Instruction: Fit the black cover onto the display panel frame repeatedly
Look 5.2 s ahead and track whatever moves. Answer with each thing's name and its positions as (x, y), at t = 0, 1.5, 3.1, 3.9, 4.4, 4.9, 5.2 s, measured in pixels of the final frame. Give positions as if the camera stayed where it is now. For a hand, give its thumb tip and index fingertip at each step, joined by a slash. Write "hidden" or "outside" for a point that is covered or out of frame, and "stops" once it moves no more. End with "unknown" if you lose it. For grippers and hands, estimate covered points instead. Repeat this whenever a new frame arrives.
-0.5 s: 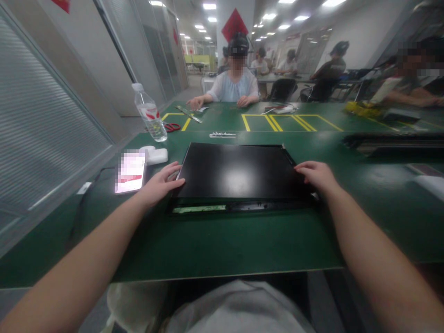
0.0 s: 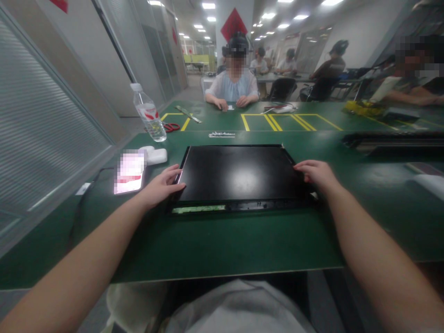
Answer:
left hand: (186, 185)/(187, 173) (189, 188)/(188, 176) (185, 181)/(181, 174) (184, 182)/(181, 176) (185, 181)/(181, 176) (181, 181)/(182, 176) (180, 178)/(185, 173)

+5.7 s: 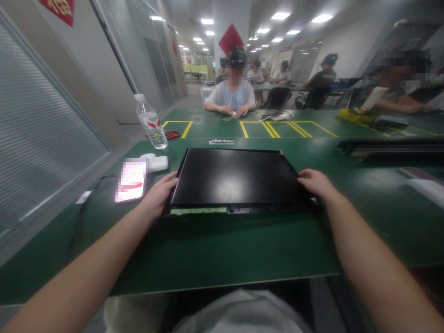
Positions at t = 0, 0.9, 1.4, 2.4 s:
right hand: (299, 181)/(297, 179) (295, 179)/(293, 177) (292, 169)/(287, 173) unknown

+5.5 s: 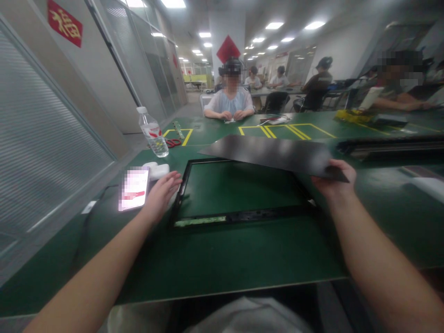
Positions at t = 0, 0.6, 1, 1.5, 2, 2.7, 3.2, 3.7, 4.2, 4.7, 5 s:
flat black cover panel: (272, 154) (245, 173) (224, 176) (222, 177) (227, 179) (236, 182) stops
left hand: (174, 178)/(179, 173) (174, 183)/(180, 172) (161, 175)/(160, 171) (165, 180)/(164, 169) (173, 183)/(176, 172) (184, 189)/(186, 177) (185, 188)/(188, 177) (186, 191)/(189, 178) stops

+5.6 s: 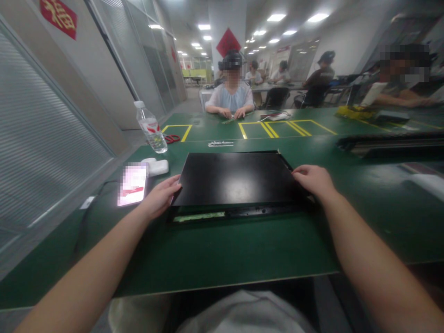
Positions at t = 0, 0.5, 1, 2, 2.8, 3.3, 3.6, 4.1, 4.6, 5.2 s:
left hand: (184, 188)/(187, 174) (184, 188)/(187, 174) (186, 186)/(187, 172) (187, 188)/(188, 172) (184, 182)/(184, 171) (186, 189)/(185, 180) (186, 187)/(185, 178) (187, 188)/(186, 179) (189, 191)/(187, 183) (189, 193)/(188, 186)

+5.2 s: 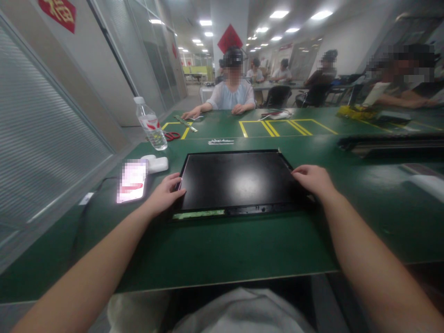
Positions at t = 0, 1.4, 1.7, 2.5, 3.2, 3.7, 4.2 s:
left hand: (188, 191)/(187, 183) (187, 190)/(187, 183) (187, 190)/(186, 182) (196, 206)/(198, 187) (191, 209)/(198, 191) (192, 209)/(199, 192) (192, 208)/(198, 197)

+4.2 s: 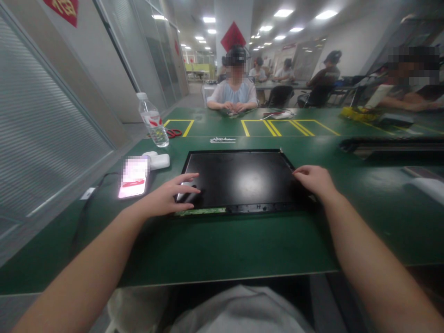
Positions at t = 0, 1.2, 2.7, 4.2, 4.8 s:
left hand: (193, 206)/(199, 195) (193, 205)/(198, 196) (184, 182)/(180, 172) (184, 171)/(182, 166) (185, 176)/(181, 164)

